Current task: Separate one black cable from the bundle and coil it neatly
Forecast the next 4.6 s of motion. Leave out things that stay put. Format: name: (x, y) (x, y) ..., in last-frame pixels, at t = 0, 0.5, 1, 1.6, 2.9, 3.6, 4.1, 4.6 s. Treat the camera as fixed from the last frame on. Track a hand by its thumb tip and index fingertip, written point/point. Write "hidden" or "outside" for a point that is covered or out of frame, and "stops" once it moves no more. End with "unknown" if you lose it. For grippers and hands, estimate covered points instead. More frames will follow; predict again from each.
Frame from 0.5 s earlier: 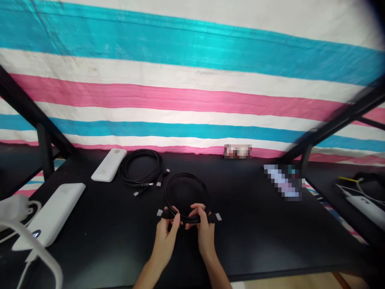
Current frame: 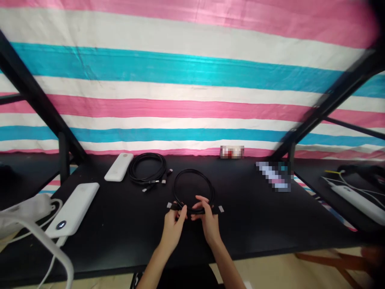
coiled black cable: (194, 193) (200, 233) outside outside (177, 271) (188, 253) (151, 281) outside
left hand: (187, 207)/(187, 212) (199, 267)/(199, 270) outside/(176, 269) outside (154, 266)/(151, 271) (163, 273)/outside (87, 286)/outside outside
right hand: (202, 199)/(196, 198) (221, 236)/(216, 220) unknown

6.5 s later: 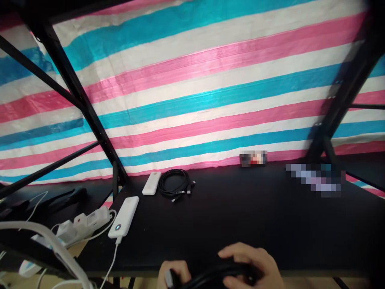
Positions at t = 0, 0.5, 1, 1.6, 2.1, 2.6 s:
coiled black cable: hidden hidden (214, 209) (216, 181) (218, 183) (212, 178)

